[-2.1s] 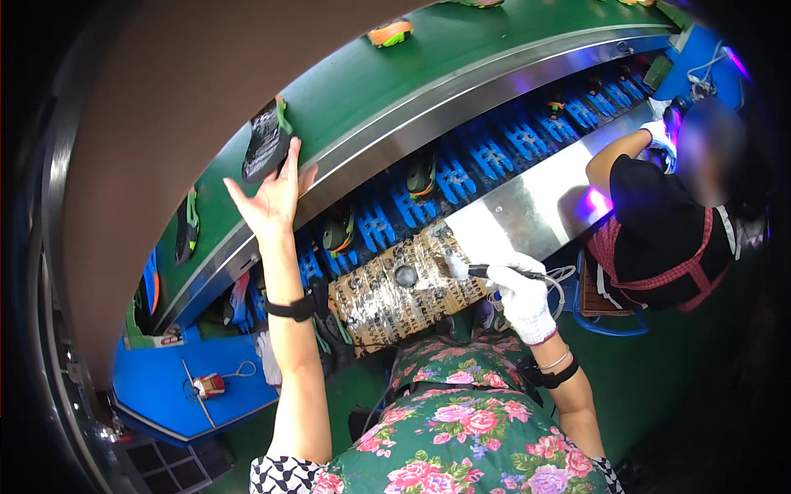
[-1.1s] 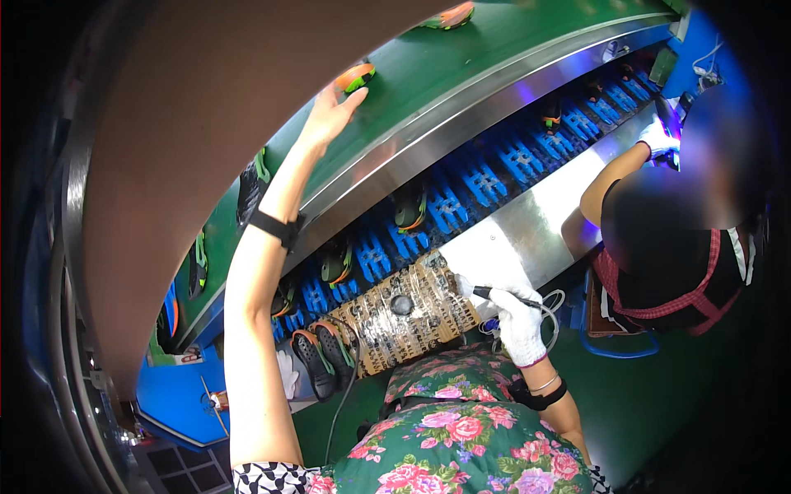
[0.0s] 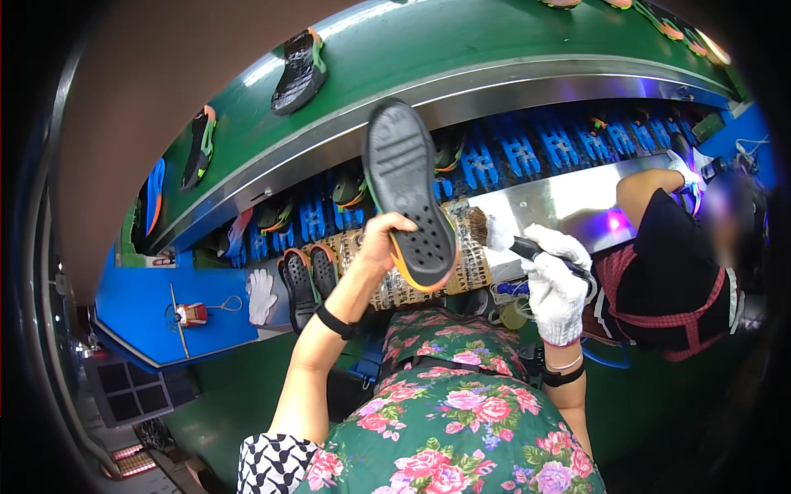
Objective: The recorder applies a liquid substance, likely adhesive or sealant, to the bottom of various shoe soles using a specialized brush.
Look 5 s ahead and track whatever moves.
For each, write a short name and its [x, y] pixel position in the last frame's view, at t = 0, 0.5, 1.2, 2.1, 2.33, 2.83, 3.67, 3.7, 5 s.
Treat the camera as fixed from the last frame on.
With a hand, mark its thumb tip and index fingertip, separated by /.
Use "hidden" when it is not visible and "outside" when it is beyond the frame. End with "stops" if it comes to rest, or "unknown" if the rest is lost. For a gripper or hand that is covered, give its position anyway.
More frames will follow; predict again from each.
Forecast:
glue brush with feed tube: [524, 248] [480, 248] [451, 219] [445, 250] [425, 265] [439, 269] [443, 284] [443, 286] [448, 293]
black sole with orange and green trim: [409, 195] [442, 249] [456, 240] [430, 238] [426, 237] [420, 253] [436, 237] [436, 237] [424, 225]
left hand: [405, 227]/[420, 205] [377, 234]/[455, 234] [406, 242]/[463, 233] [384, 251]/[431, 235] [397, 261]/[436, 248] [373, 248]/[435, 250] [376, 238]/[450, 244] [378, 237]/[451, 243] [374, 229]/[436, 233]
right hand: [534, 266]/[537, 249] [492, 270]/[498, 262] [455, 274]/[451, 251] [459, 294]/[456, 270] [442, 303]/[436, 288] [448, 310]/[439, 297] [455, 323]/[450, 313] [454, 324]/[450, 314] [464, 321]/[466, 313]

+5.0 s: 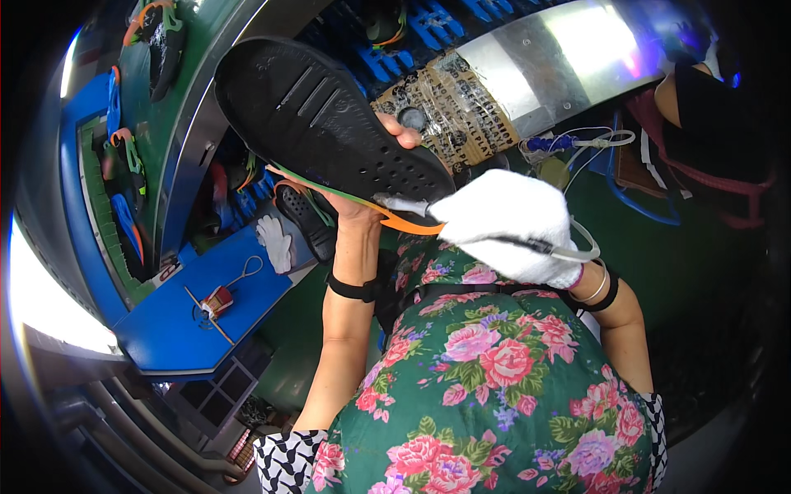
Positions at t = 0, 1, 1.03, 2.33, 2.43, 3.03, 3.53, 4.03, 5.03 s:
glue brush with feed tube: [424, 209] [428, 211] [428, 214] [434, 219] [444, 218] [436, 245] [441, 244] [449, 242] [439, 231]
black sole with orange and green trim: [334, 133] [313, 132] [313, 133] [328, 124] [326, 130] [337, 136] [344, 132] [373, 126] [417, 118]
left hand: [294, 158]/[387, 124] [297, 156]/[374, 125] [297, 157]/[374, 126] [288, 157]/[387, 112] [292, 158]/[383, 116] [303, 182]/[399, 126] [311, 174]/[412, 128] unknown
right hand: [459, 242]/[455, 233] [464, 240]/[458, 230] [464, 242]/[457, 232] [467, 271]/[453, 267] [475, 268]/[461, 263] [474, 291]/[451, 291] [473, 286]/[461, 285] [488, 266]/[483, 256] [474, 268]/[459, 263]

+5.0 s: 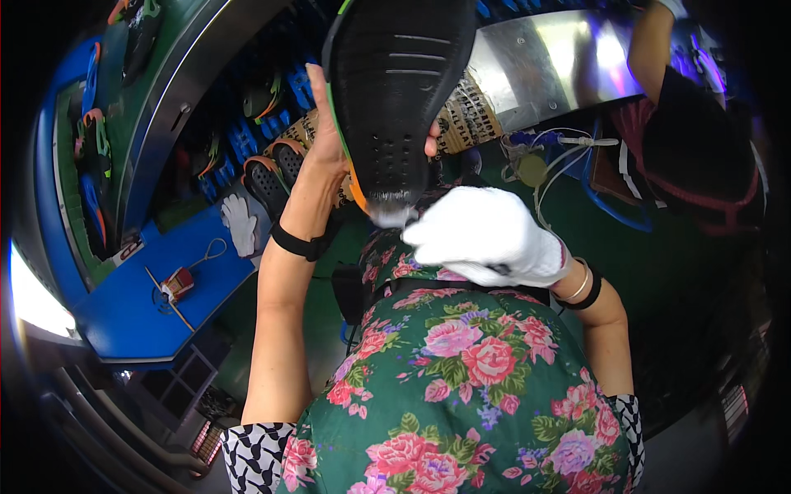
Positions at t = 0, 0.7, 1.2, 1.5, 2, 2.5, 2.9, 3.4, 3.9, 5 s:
glue brush with feed tube: [405, 217] [410, 210] [474, 133] [474, 134] [535, 125] [438, 88] [424, 73] [438, 76] [437, 113] [447, 158]
black sole with orange and green trim: [393, 99] [437, 121] [409, 127] [416, 115] [453, 108] [442, 90] [427, 79] [408, 74] [384, 54] [381, 56]
left hand: [285, 71]/[429, 75] [405, 59]/[445, 99] [378, 108]/[420, 117] [404, 117]/[432, 115] [389, 115]/[463, 100] [391, 133]/[465, 117] [386, 111]/[459, 100] [367, 97]/[444, 84] [340, 70]/[433, 34] [308, 76]/[415, 29]
right hand: [440, 259]/[425, 253] [454, 239]/[435, 238] [487, 162]/[484, 145] [497, 178]/[490, 159] [551, 179]/[563, 161] [493, 177]/[476, 128] [477, 165]/[458, 120] [476, 152]/[464, 123] [470, 160]/[460, 140] [480, 206]/[470, 193]

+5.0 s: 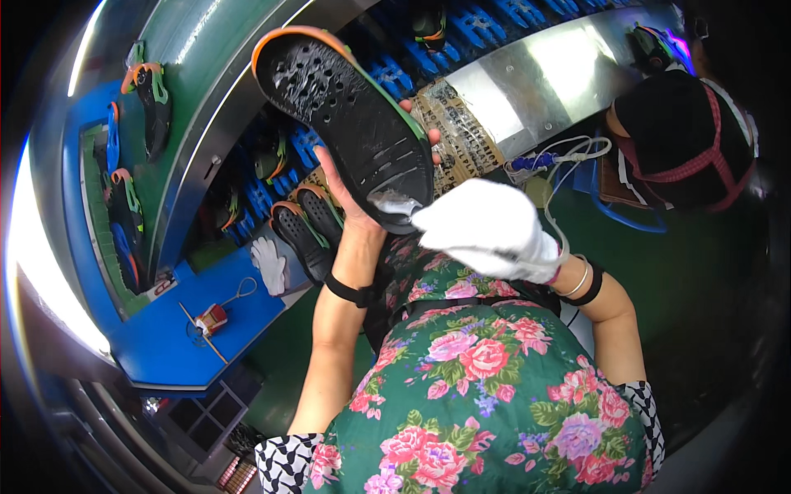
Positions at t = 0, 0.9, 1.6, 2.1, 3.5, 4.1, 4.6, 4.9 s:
glue brush with feed tube: [412, 209] [415, 246] [431, 252] [431, 142] [482, 162] [503, 158] [526, 156] [546, 148]
black sole with orange and green trim: [356, 127] [425, 129] [416, 133] [416, 152] [188, 43] stops
left hand: [302, 151]/[382, 96] [360, 134]/[418, 123] [367, 137]/[422, 129] [366, 158]/[413, 143] [178, 63]/[246, 15] outside outside [319, 107]/[282, 83]
right hand: [445, 243]/[431, 235] [453, 283]/[428, 278] [458, 254]/[454, 250] [456, 187]/[434, 185] [500, 165]/[494, 154] [519, 162]/[518, 150] [542, 161]/[544, 156] [564, 154]/[568, 148]

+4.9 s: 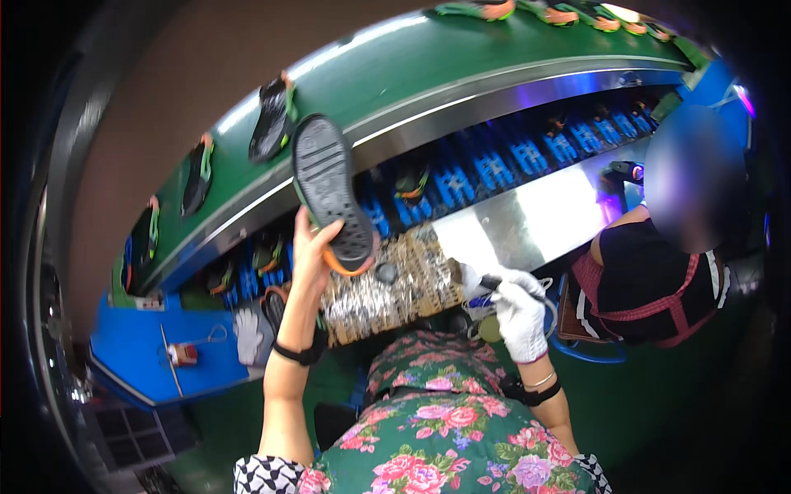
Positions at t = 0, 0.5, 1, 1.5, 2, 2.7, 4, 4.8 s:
glue brush with feed tube: [489, 283] [449, 295] [411, 247] [393, 275] [387, 302] [394, 317] [423, 314] [448, 307]
black sole with orange and green trim: [332, 194] [421, 302] [403, 295] [414, 293] [396, 282] [391, 282] [382, 278] [394, 271]
left hand: [339, 225]/[320, 198] [391, 308]/[433, 292] [349, 297]/[397, 270] [363, 293]/[424, 274] [367, 301]/[420, 287] [348, 290]/[407, 277] [338, 281]/[406, 270] [350, 273]/[421, 276]
right hand: [503, 288]/[507, 283] [462, 309]/[466, 303] [440, 311]/[435, 296] [421, 343]/[405, 327] [413, 327]/[406, 311] [421, 340]/[410, 328] [437, 339]/[438, 327] [462, 328]/[463, 317]

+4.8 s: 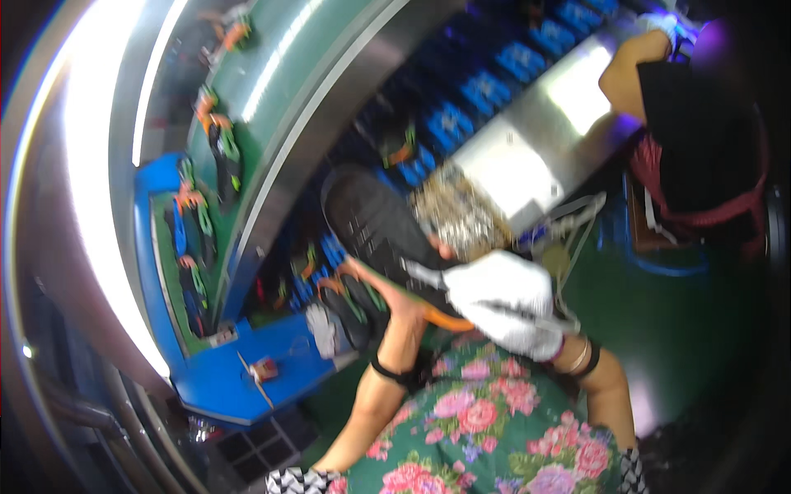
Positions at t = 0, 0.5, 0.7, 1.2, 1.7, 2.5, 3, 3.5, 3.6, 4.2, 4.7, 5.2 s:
glue brush with feed tube: [439, 280] [408, 293] [401, 293] [409, 291] [417, 288] [422, 296] [429, 296] [423, 295] [424, 294] [420, 303] [419, 308] [424, 310]
black sole with orange and green trim: [389, 245] [371, 237] [363, 238] [358, 237] [359, 233] [355, 232] [357, 230] [356, 223] [357, 221] [361, 222] [358, 229] [364, 225]
left hand: [344, 263]/[423, 238] [324, 268]/[395, 227] [326, 262]/[383, 218] [319, 264]/[383, 220] [313, 258]/[385, 221] [308, 262]/[382, 221] [315, 260]/[388, 221] [312, 257]/[395, 222] [310, 258]/[397, 221] [310, 264]/[387, 208] [312, 261]/[395, 222] [328, 247]/[396, 223]
right hand: [464, 301]/[460, 290] [433, 305]/[426, 299] [429, 311]/[417, 299] [432, 303]/[427, 295] [442, 304]/[437, 296] [447, 314]/[443, 308] [453, 311]/[451, 304] [451, 319]/[442, 311] [451, 318]/[441, 310] [441, 333]/[427, 328] [443, 337]/[428, 329] [451, 328]/[440, 324]

